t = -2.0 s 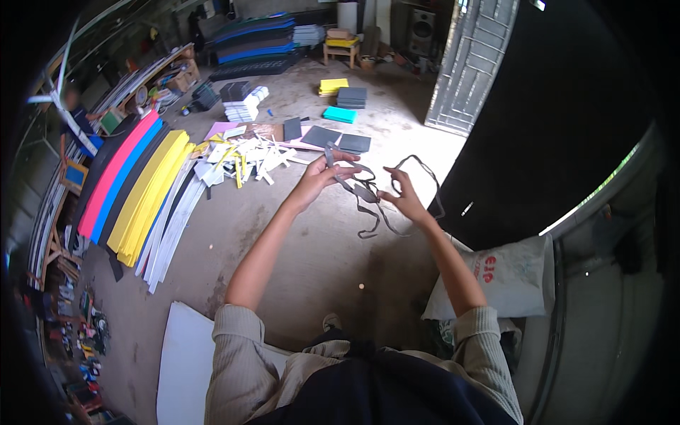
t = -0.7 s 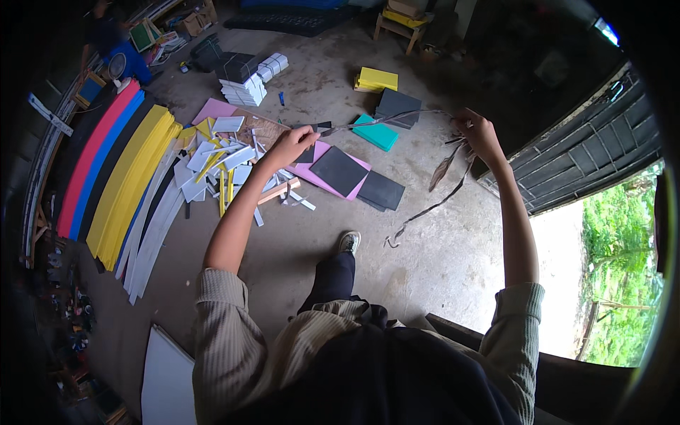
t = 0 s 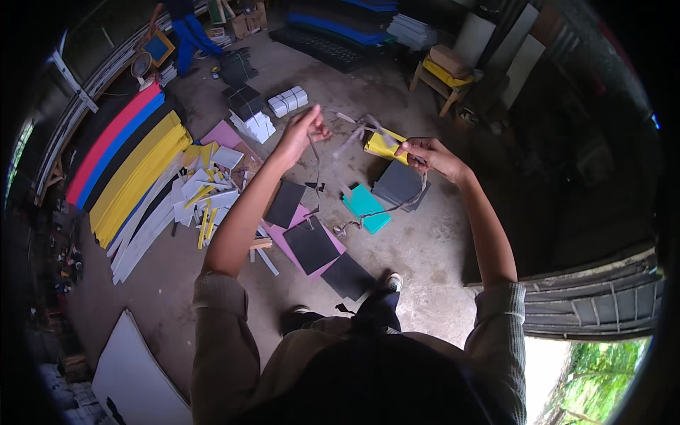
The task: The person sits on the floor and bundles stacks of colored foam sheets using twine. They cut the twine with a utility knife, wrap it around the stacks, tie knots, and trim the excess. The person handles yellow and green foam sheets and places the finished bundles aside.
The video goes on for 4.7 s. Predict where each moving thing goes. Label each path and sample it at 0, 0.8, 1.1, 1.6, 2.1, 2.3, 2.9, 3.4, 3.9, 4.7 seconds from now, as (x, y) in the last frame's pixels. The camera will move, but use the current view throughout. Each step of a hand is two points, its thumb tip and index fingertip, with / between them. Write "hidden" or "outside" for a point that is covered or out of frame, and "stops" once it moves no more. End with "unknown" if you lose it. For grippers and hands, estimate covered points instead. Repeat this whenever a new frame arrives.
long gray twine: (359, 127) (341, 64) (301, 36) (268, 24) (267, 22) (262, 27) (240, 54) (280, 33) (297, 75) (269, 107)
left hand: (315, 112)/(314, 129) (286, 72)/(281, 71) (288, 41)/(293, 51) (238, 28)/(243, 35) (259, 18)/(256, 23) (242, 23)/(243, 27) (209, 73)/(210, 75) (258, 26)/(261, 28) (326, 79)/(335, 87) (326, 113)/(326, 111)
right hand: (398, 149)/(397, 157) (349, 52)/(351, 59) (310, 29)/(312, 35) (304, 25)/(298, 29) (278, 24)/(277, 26) (269, 21)/(268, 24) (250, 29)/(248, 29) (257, 43)/(242, 49) (272, 66)/(270, 71) (229, 97)/(228, 99)

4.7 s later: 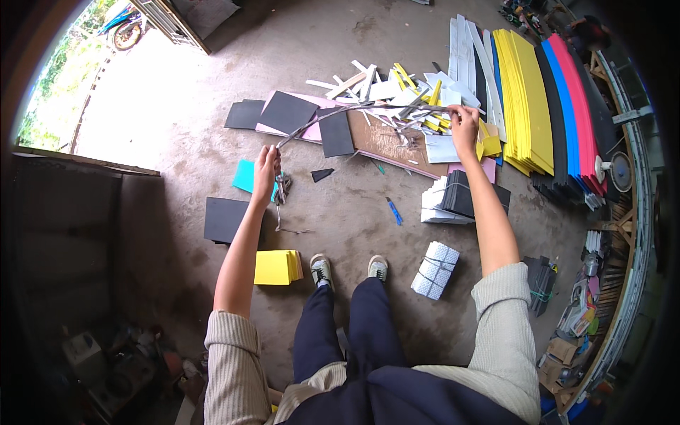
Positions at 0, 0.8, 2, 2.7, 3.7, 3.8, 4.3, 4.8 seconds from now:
long gray twine: (361, 107) (350, 200) (348, 203) (350, 203) (334, 202) (338, 203) (347, 199) (348, 185)
blue utility knife: (394, 210) (391, 205) (376, 203) (365, 219) (363, 207) (382, 201) (371, 215) (428, 214)
gray twine bunch: hidden hidden hidden hidden hidden hidden (362, 221) (384, 223)
left hand: (273, 147)/(277, 155) (360, 202)/(361, 203) (353, 200)/(357, 188) (353, 208)/(361, 192) (354, 203)/(352, 203) (361, 211)/(358, 211) (361, 196)/(366, 197) (360, 200)/(362, 198)
right hand: (453, 115)/(449, 108) (394, 214)/(395, 204) (377, 197)/(373, 196) (361, 210)/(354, 201) (363, 204)/(368, 203) (383, 199)/(388, 199) (366, 205)/(367, 205) (434, 217)/(438, 215)

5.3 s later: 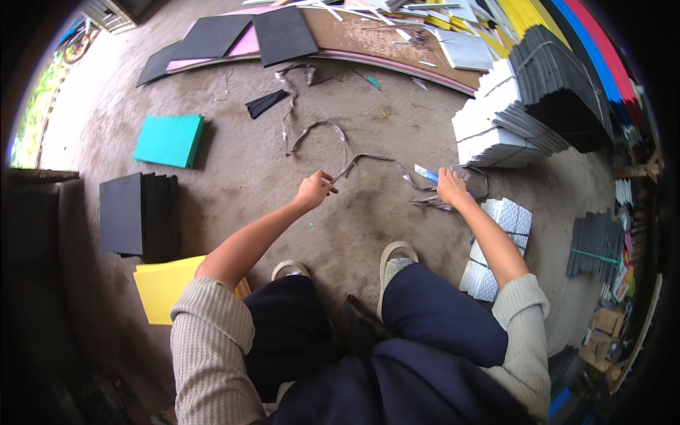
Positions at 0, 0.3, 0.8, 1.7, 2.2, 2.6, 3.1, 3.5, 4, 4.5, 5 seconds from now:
long gray twine: (319, 127) (300, 129) (314, 60) (382, 54) (427, 127) (474, 121) (423, 90) (503, 87) (357, 72) (299, 140) (326, 89)
blue utility knife: (431, 176) (432, 182) (433, 192) stops
gray twine bunch: (433, 198) (421, 192) stops
thin twine fiber: hidden hidden hidden hidden (289, 114) (311, 119) (262, 139) (244, 154) (177, 153) stops
left hand: (330, 186)/(328, 179) (306, 191)/(307, 186) (286, 202)/(285, 191) (219, 117)/(218, 120) (360, 107)/(372, 135) (350, 102)/(360, 109) (252, 150)/(245, 153) (207, 171)/(204, 174) (229, 147)/(206, 124) (276, 70)/(289, 79) (304, 91)/(299, 91)
right hand: (442, 186)/(444, 173) (345, 149)/(337, 172) (328, 57)/(322, 68) (464, 70)/(461, 80) (466, 119)/(466, 125) (545, 134)/(541, 148) (450, 90)/(458, 89) (515, 25)/(517, 37) (348, 76)/(356, 89) (330, 164)/(329, 171) (371, 93)/(364, 94)

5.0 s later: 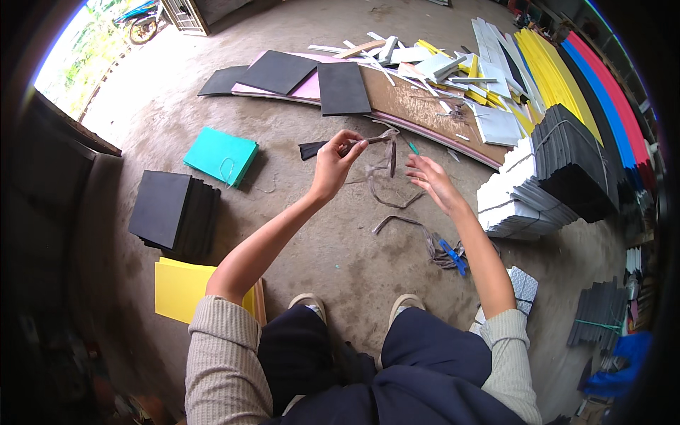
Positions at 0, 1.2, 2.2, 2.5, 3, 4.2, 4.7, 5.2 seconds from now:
long gray twine: (382, 149) (383, 154) (356, 201) (342, 209) (366, 172) (401, 170) (455, 148) (510, 62)
gray twine strand: hidden hidden hidden hidden hidden (251, 212) (271, 215) (258, 204)
left hand: (365, 146)/(359, 145) (315, 130)/(314, 145) (279, 197)/(261, 202) (272, 178)/(258, 170) (349, 176)/(349, 185) (333, 200)/(324, 171) (350, 212)/(344, 199) (271, 203)/(267, 204)
right hand: (417, 159)/(410, 158) (467, 143)/(455, 142) (449, 193)/(458, 184) (360, 200)/(366, 190) (387, 166)/(388, 168) (474, 142)/(468, 148) (535, 127)/(528, 130) (573, 65)/(567, 66)

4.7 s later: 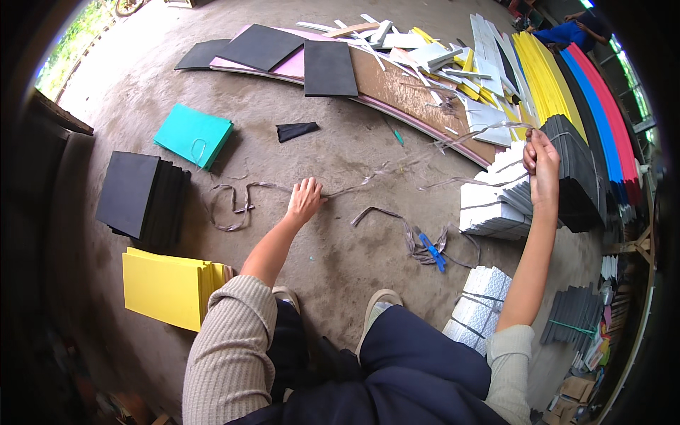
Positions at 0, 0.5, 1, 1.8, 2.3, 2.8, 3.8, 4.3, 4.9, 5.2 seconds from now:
long gray twine: (446, 143) (515, 62) (479, 43) (385, 161) (366, 158) (349, 140) (361, 158) (320, 184) (355, 159) (357, 161)
gray twine strand: (242, 202) (228, 189) (227, 196) stops
left hand: (326, 200)/(320, 186) (242, 188)/(238, 189) (350, 103)/(345, 96) (364, 143)/(343, 160) (338, 154)/(318, 173) (318, 140)/(307, 162) (348, 139)/(358, 146) (295, 101)/(307, 109) (323, 159)/(318, 173) (328, 170)/(324, 165)
right hand: (535, 133)/(527, 135) (581, 79)/(574, 78) (531, 42)/(523, 47) (361, 167)/(352, 135) (363, 172)/(361, 137) (383, 142)/(378, 163) (378, 164)/(373, 161) (363, 244)/(361, 236) (393, 167)/(392, 175) (397, 164)/(401, 179)

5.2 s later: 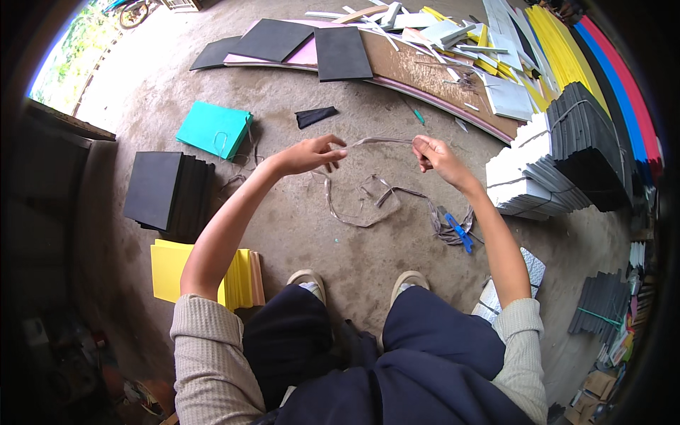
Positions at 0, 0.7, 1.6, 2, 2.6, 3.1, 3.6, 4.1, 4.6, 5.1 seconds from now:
long gray twine: (374, 140) (343, 182) (390, 129) (339, 164) (392, 144) (400, 142) (405, 127) (405, 131) (410, 146) (417, 127)
left hand: (346, 150)/(343, 146) (377, 143)/(372, 161) (380, 125)/(373, 135) (350, 117)/(346, 125) (391, 141)/(382, 149) (404, 132)/(407, 130) (402, 124)/(402, 124) (406, 119)/(408, 124) (410, 137)/(413, 146) (418, 129)/(413, 126)
right hand: (415, 140)/(420, 156) (406, 150)/(403, 117) (416, 129)/(421, 132) (465, 121)/(467, 123) (407, 150)/(404, 136) (404, 146)/(410, 150) (421, 128)/(416, 127) (414, 131)/(410, 120) (426, 136)/(426, 131) (428, 126)/(428, 119)

